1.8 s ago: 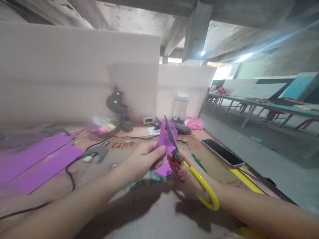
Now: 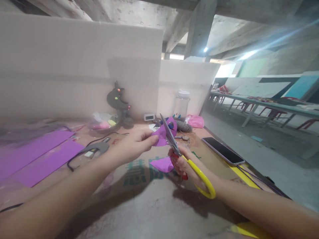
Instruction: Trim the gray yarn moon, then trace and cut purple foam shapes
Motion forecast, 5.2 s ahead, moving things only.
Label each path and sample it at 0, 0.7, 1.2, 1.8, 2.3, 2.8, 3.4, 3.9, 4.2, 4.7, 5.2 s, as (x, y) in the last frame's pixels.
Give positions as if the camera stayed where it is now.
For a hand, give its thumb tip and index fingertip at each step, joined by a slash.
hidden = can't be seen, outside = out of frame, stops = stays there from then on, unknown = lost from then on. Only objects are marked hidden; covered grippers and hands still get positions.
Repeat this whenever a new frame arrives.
scissors with yellow and red handles: (179, 154) (179, 154) (179, 155) (180, 158) (181, 157) (181, 156) (180, 157) (179, 159) (178, 160) stops
purple foam piece with heart cutouts: (164, 133) (162, 133) (160, 130) (162, 135) (164, 132) (163, 129) (162, 129) (160, 127) (160, 125) stops
left hand: (160, 136)/(155, 146) (157, 134)/(151, 142) (163, 134)/(162, 145) (165, 139)/(167, 149) (164, 139)/(165, 146) (161, 136)/(163, 145) (157, 133)/(160, 144) (155, 130)/(155, 142) (154, 129)/(153, 141) (154, 129)/(151, 142) (154, 128)/(149, 140)
right hand: (177, 159)/(170, 157) (176, 160)/(169, 157) (179, 159)/(170, 159) (181, 166)/(165, 149) (182, 164)/(169, 154) (181, 162)/(171, 160) (179, 163)/(171, 161) (178, 164)/(169, 162) (175, 167)/(169, 164) stops

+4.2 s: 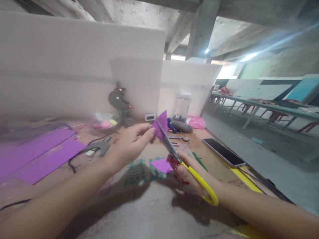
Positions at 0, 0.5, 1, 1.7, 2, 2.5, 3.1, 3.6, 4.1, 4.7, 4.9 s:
purple foam piece with heart cutouts: (161, 125) (162, 125) (164, 126) (162, 126) (167, 129) (168, 131) (169, 132) (168, 131) (165, 133) stops
left hand: (155, 129)/(154, 141) (156, 129)/(152, 141) (155, 128)/(150, 140) (155, 128)/(149, 141) (160, 133)/(154, 147) (156, 135)/(155, 145) (155, 135)/(153, 144) (156, 135)/(153, 144) (163, 138)/(161, 149) (163, 139)/(158, 151) (164, 140)/(161, 151)
right hand: (176, 167)/(169, 164) (177, 167)/(170, 165) (175, 168)/(169, 165) (174, 166)/(168, 163) (178, 175)/(167, 166) (177, 174)/(168, 168) (177, 172)/(167, 164) (177, 170)/(168, 165) (183, 169)/(169, 163) stops

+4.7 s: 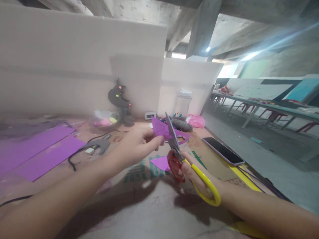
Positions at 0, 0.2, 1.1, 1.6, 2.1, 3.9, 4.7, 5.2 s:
left hand: (163, 137)/(159, 149) (165, 138)/(161, 149) (161, 136)/(159, 146) (160, 134)/(154, 145) (159, 131)/(157, 139) (168, 143)/(171, 145) (163, 139)/(163, 143) (164, 137)/(161, 142)

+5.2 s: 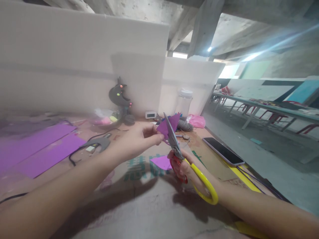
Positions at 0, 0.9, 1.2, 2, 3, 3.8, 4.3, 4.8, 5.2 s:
purple foam piece with heart cutouts: (168, 125) (167, 129) (168, 129) (170, 129) (174, 129) (175, 131) (174, 131) stops

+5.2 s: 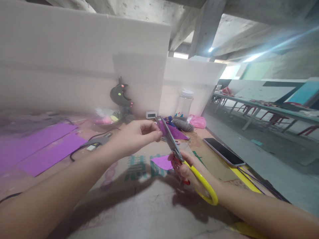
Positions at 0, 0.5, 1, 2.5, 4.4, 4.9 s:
scissors with yellow and red handles: (181, 159) (180, 158) (181, 158) (182, 158) (174, 153) (175, 148)
purple foam piece with heart cutouts: (174, 133) (171, 133) (168, 132) (173, 135) (159, 158) (159, 158)
right hand: (179, 166)/(170, 161) (177, 166)/(170, 162) (176, 165)/(170, 161) (181, 166)/(169, 159) (170, 158)/(173, 150) (171, 152)/(172, 142)

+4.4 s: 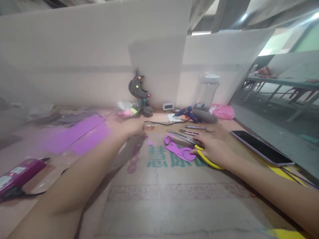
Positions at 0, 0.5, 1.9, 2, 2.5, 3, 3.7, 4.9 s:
scissors with yellow and red handles: (194, 145) (196, 140) (220, 134) (220, 133) (238, 115) (237, 129) (294, 87) (221, 136)
purple foam piece with heart cutouts: (178, 149) (178, 149) (198, 135) (197, 136) (182, 115) (261, 192) (221, 102) (187, 100)
right hand: (190, 150)/(192, 142) (191, 144)/(191, 133) (204, 145)/(200, 131) (203, 145)/(200, 133) (219, 123)/(221, 109) (219, 132)/(215, 119) (267, 88)/(269, 86) (212, 144)/(204, 135)

